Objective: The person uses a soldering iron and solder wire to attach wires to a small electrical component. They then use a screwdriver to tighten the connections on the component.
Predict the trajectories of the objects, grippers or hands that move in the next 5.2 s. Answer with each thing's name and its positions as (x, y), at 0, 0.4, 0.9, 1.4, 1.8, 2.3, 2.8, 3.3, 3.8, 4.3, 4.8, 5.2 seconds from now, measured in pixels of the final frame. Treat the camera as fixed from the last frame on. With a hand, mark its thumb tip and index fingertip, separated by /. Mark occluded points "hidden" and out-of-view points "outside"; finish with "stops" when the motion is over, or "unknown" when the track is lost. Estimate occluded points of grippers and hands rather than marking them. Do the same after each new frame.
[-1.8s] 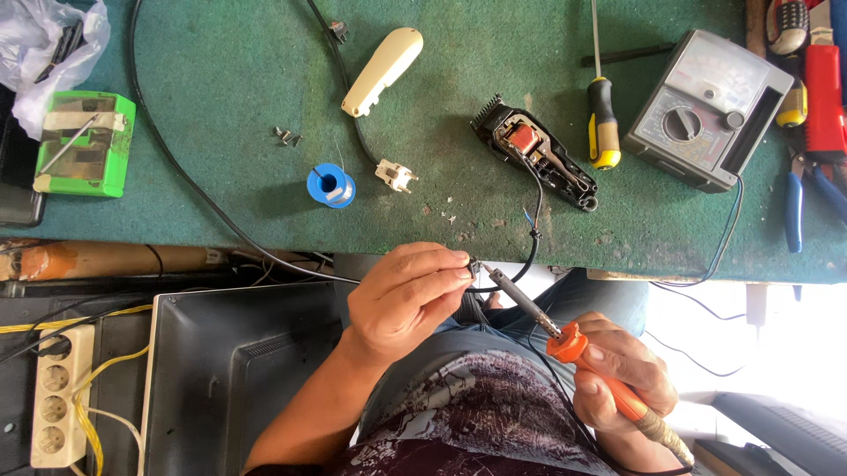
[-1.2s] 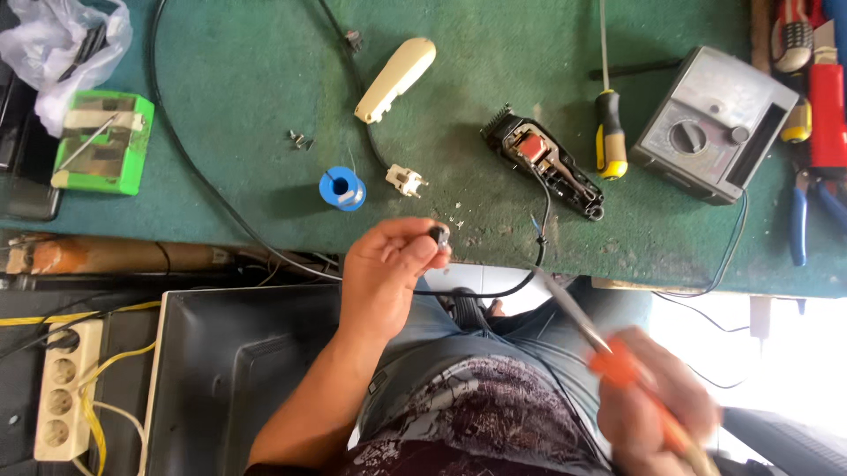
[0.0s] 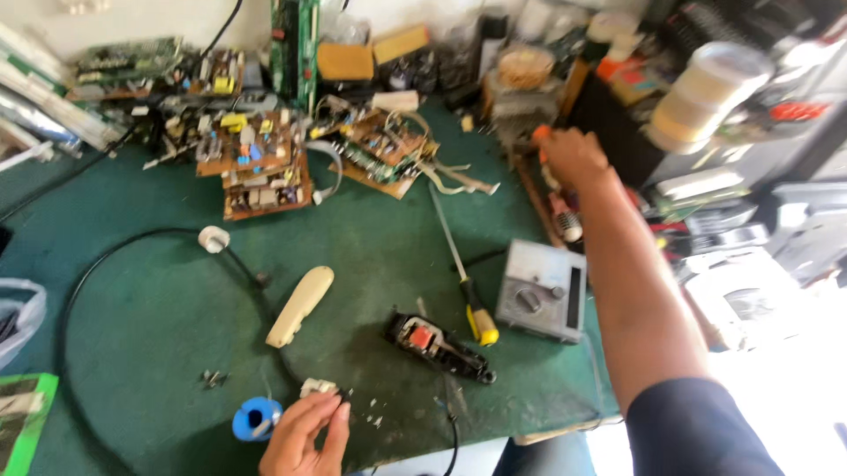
orange soldering iron: (543, 136) (539, 162) hidden hidden hidden hidden hidden hidden hidden hidden hidden hidden
small black switch component: (343, 395) (340, 408) (364, 418) (371, 433) (376, 443) stops
red and black multimeter probes: hidden hidden hidden hidden (517, 475) outside stops
left hand: (347, 411)/(338, 400) (338, 415)/(329, 406) (364, 426)/(357, 423) (360, 453)/(363, 446) (362, 416)/(365, 416) (362, 405)/(361, 409) (363, 406)/(364, 404) (365, 406)/(366, 401) (361, 408)/(364, 407) (362, 407)/(363, 412) (379, 413)/(379, 414) (376, 410)/(376, 414)
right hand: (557, 155)/(545, 143) (571, 168)/(550, 143) (595, 455)/(602, 444) (561, 443)/(567, 443) outside outside stops

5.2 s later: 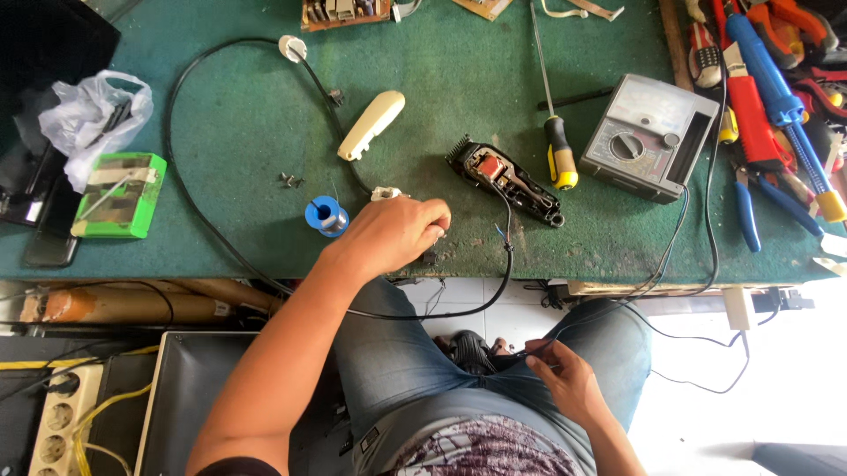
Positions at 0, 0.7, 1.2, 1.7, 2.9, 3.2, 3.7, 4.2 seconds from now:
small black switch component: (429, 257) (429, 257) (429, 257) (429, 257) (429, 257) (425, 256) (456, 276) (473, 287)
red and black multimeter probes: (532, 350) (542, 364) (509, 353) (477, 343) (486, 356) (528, 338) (538, 313) (506, 301)
left hand: (432, 226)/(432, 232) (513, 401)/(519, 352) (398, 359)/(409, 352) (505, 439)/(541, 443) (501, 376)/(488, 346) (422, 265)/(426, 243) (453, 283)/(454, 266) (467, 296)/(467, 278)
right hand: (531, 360)/(528, 353) (581, 365)/(562, 356) (559, 417)/(552, 396) (481, 364)/(480, 358) (505, 372)/(513, 336) (527, 358)/(534, 313) (533, 329)/(537, 286) (503, 307)/(499, 276)

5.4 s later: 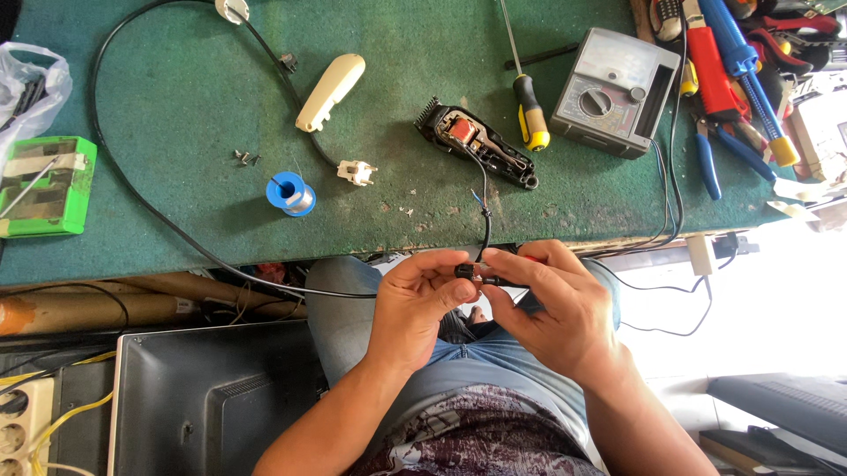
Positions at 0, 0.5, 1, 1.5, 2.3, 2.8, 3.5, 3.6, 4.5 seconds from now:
small black switch component: (464, 271) (459, 277) (458, 294) (464, 277) (458, 272) (460, 273) (460, 281) stops
left hand: (476, 289)/(464, 255) (465, 294)/(460, 266) (452, 293)/(453, 286) (465, 293)/(458, 261) (453, 285)/(447, 280) (459, 285)/(459, 260) (463, 301)/(462, 268) stops
right hand: (494, 280)/(488, 251) (490, 285)/(491, 260) (489, 294)/(489, 269) (484, 287)/(485, 261) (482, 284)/(488, 256) (486, 288)/(490, 258) (485, 292)/(484, 265) stops

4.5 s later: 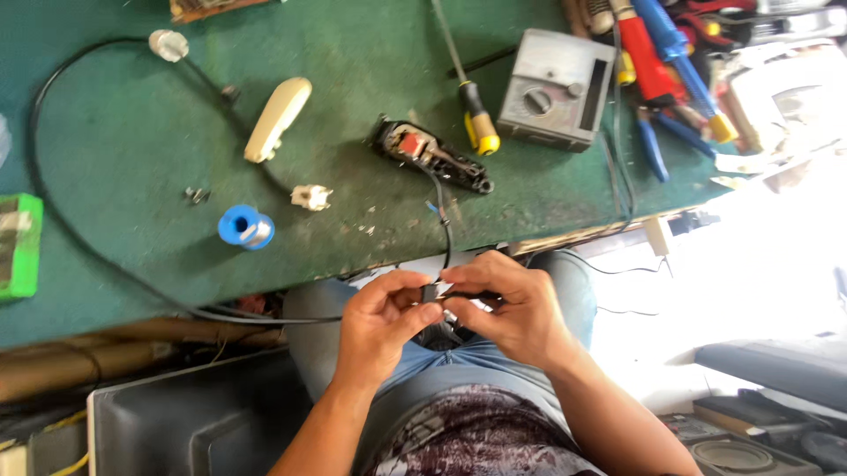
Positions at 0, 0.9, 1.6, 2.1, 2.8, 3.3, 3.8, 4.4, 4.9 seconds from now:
red and black multimeter probes: (468, 294) (460, 281) (468, 273) (471, 277) (470, 294) (469, 296) (454, 293) (460, 291) (468, 292)
left hand: (435, 312)/(424, 282) (440, 302)/(426, 275) (442, 300)/(437, 288) (433, 303)/(430, 293) (430, 304)/(417, 288) (433, 302)/(421, 291) (418, 299)/(415, 288) (422, 302)/(419, 292) (422, 305)/(423, 293)
right hand: (442, 300)/(443, 278) (447, 305)/(443, 273) (445, 306)/(460, 250) (443, 307)/(464, 250) (442, 307)/(463, 256) (442, 308)/(460, 259) (447, 301)/(444, 266) (451, 304)/(438, 280) (450, 305)/(448, 285)

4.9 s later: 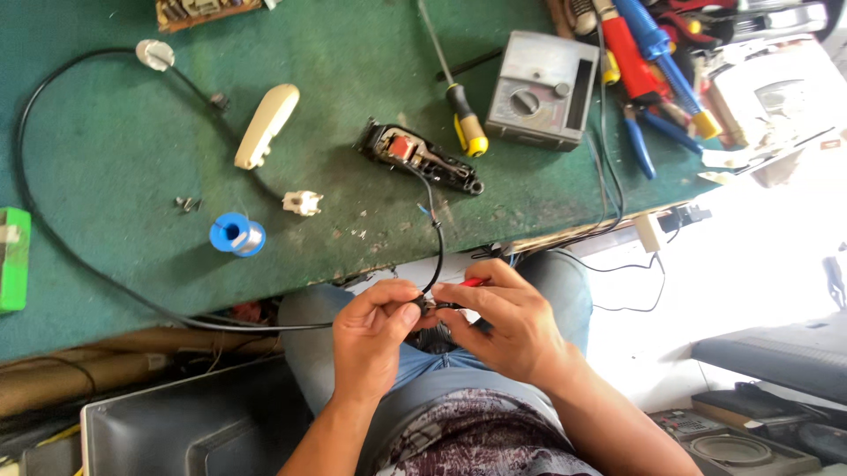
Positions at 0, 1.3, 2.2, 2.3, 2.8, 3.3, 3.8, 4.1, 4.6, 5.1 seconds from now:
small black switch component: (422, 304) (429, 294) (422, 288) (422, 289) (420, 309) (417, 322) (419, 319) (418, 303) (412, 298) (407, 297)
red and black multimeter probes: (459, 294) (466, 275) (450, 294) (449, 295) (453, 305) (454, 314) (455, 311) (454, 301) (451, 299) (441, 298)
left hand: (415, 308)/(415, 296) (439, 309)/(421, 293) (420, 300)/(411, 283) (421, 301)/(413, 280) (404, 310)/(415, 295) (408, 325)/(411, 314) (410, 327)/(413, 309) (417, 320)/(403, 306) (410, 315)/(400, 310) (404, 313)/(393, 291)
right hand: (442, 307)/(439, 287) (447, 301)/(458, 249) (442, 297)/(437, 273) (440, 298)/(436, 273) (442, 310)/(438, 287) (440, 322)/(434, 299) (441, 319)/(434, 297) (438, 309)/(436, 284) (435, 303)/(432, 281) (431, 303)/(425, 283)

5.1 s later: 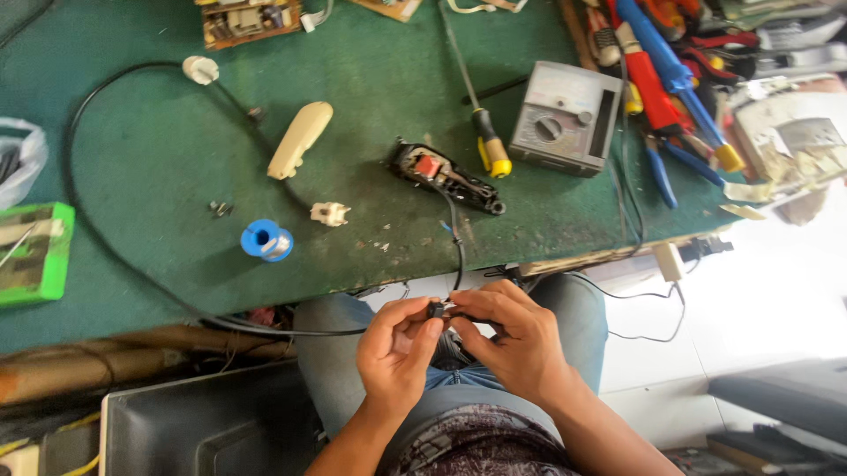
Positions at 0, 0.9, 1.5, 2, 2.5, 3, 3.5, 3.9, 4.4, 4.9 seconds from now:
small black switch component: (435, 309) (386, 268) (392, 249) (392, 249) (384, 251) (339, 237) (315, 237) stops
thin metal file: (16, 247) (16, 247) (54, 224) (218, 241) (443, 264) (381, 227) (377, 228) (374, 245) (368, 240) (371, 230)
left hand: (431, 325)/(422, 302) (386, 266)/(385, 257) (28, 240)/(35, 232) (138, 271)/(175, 275) (392, 265)/(378, 239) (342, 248)/(336, 235) (315, 245)/(308, 233) stops
right hand: (458, 317)/(454, 297) (506, 314)/(495, 305) (486, 350)/(477, 339) (458, 331)/(454, 313) (452, 281)/(442, 272) (391, 231)/(392, 228) (382, 229)/(390, 234) (382, 251)/(380, 247) (377, 244)/(386, 240) (377, 231)/(378, 234)

